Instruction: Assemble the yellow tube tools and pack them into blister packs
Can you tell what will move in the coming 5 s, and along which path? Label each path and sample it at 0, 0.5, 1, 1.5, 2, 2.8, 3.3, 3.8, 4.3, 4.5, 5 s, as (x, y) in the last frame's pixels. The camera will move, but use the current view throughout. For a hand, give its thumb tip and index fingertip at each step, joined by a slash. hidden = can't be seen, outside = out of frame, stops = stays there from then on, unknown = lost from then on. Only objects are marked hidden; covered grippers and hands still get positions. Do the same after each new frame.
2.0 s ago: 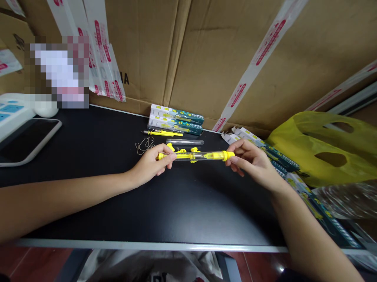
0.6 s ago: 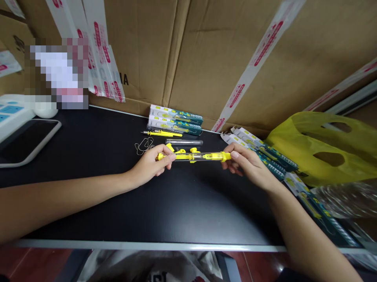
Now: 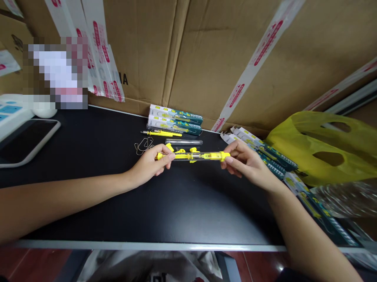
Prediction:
right hand: (225, 158)/(225, 158) (228, 155)/(225, 158) (228, 158)/(229, 154) (226, 156)/(226, 157) (230, 151)/(225, 164) (231, 150)/(226, 163) (228, 152)/(227, 160) stops

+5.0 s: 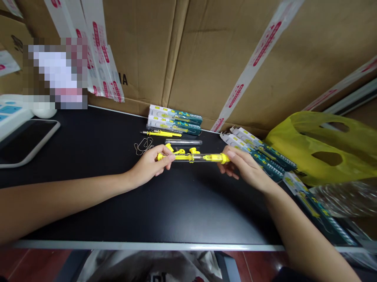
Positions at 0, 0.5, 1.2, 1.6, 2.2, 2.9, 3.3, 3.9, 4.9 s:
left hand: (175, 156)/(171, 160) (175, 155)/(170, 160) (175, 156)/(171, 160) (175, 156)/(170, 160) (175, 156)/(171, 160) (177, 157)/(170, 161) (177, 157)/(170, 161) (175, 155)/(170, 151) (175, 157)/(170, 148)
right hand: (227, 152)/(226, 165) (227, 152)/(224, 164) (226, 152)/(227, 167) (228, 152)/(226, 163) (220, 164)/(219, 157) (219, 167)/(220, 156) (219, 167)/(220, 158) (217, 167)/(219, 158) (215, 169)/(216, 161)

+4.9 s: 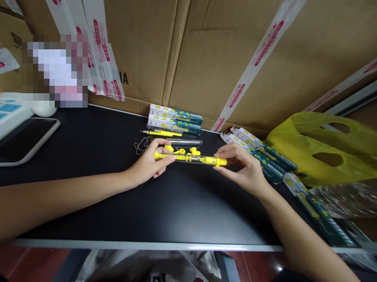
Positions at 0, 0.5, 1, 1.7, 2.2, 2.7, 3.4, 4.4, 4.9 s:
right hand: (215, 169)/(216, 161) (215, 168)/(214, 159) (215, 168)/(215, 159) (216, 170)/(215, 159) (215, 172)/(220, 167) (216, 169)/(217, 161) (214, 170)/(218, 163) (214, 166)/(216, 158) (216, 162)/(220, 154)

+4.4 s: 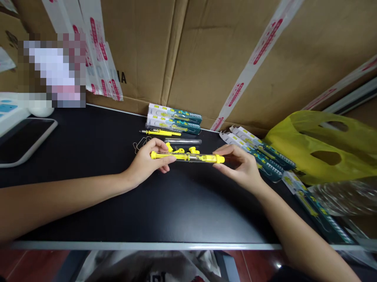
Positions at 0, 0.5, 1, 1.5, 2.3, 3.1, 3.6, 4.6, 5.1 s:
left hand: (176, 157)/(166, 150) (171, 150)/(170, 145) (171, 152)/(172, 146) (168, 150)/(169, 138) (172, 157)/(172, 150) (174, 158)/(171, 152) (173, 158)/(170, 150) (172, 159)/(170, 140) (172, 159)/(170, 141)
right hand: (213, 166)/(215, 157) (216, 162)/(219, 153) (215, 164)/(219, 156) (211, 170)/(217, 164) (212, 165)/(214, 157) (211, 169)/(216, 162) (210, 167)/(214, 159) (209, 171)/(213, 164) (210, 172)/(213, 163)

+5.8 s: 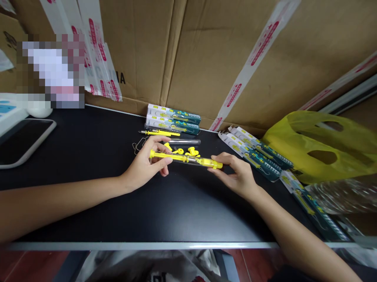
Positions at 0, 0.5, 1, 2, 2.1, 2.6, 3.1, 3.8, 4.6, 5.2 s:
yellow and clear tube tool with hook: (186, 159) (187, 160) (186, 159) (186, 160) (186, 160) (186, 160) (192, 163) (176, 182) (174, 184) (155, 183)
metal wire ring: hidden hidden hidden hidden hidden hidden hidden hidden (144, 144) (188, 144)
left hand: (172, 159)/(169, 142) (172, 160)/(170, 142) (172, 160)/(169, 143) (172, 160)/(169, 142) (172, 160)/(169, 142) (172, 160)/(169, 142) (178, 169)/(180, 161) (182, 188)/(185, 174) (181, 192)/(186, 178) (172, 156)/(178, 163)
right hand: (209, 171)/(211, 164) (210, 172)/(212, 162) (209, 170)/(212, 160) (208, 172)/(211, 164) (209, 173)/(211, 163) (210, 173)/(211, 162) (216, 164)/(216, 154) (185, 128)/(173, 135) (151, 145)/(150, 145) (189, 139)/(194, 139)

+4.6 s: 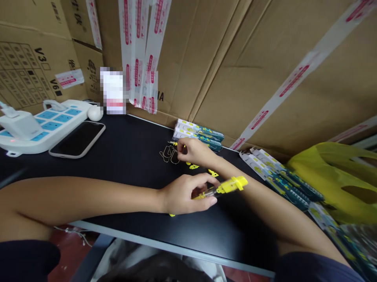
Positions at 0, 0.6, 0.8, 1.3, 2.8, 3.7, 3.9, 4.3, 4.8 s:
yellow and clear tube tool with hook: (209, 193) (186, 190) (185, 188) (186, 189) (190, 190) (186, 195) (186, 195) (188, 195) (189, 193)
metal wire ring: (176, 153) (217, 159) (215, 174) (219, 176) (227, 180) (220, 183) (218, 183) (218, 179) (221, 170)
left hand: (217, 202)/(219, 190) (204, 167)/(207, 175) (207, 172)/(204, 176) (209, 180)/(202, 177) (211, 182)/(204, 185) (215, 184)/(203, 189) (215, 181)/(202, 188) (213, 179)/(203, 188) (209, 174)/(205, 183)
right hand: (181, 154)/(181, 154) (220, 154)/(224, 155) (221, 164)/(223, 164) (229, 173)/(230, 171) (233, 170)/(232, 168) (226, 182)/(224, 179) (223, 185)/(219, 183) (215, 184)/(222, 174) (214, 177)/(220, 178)

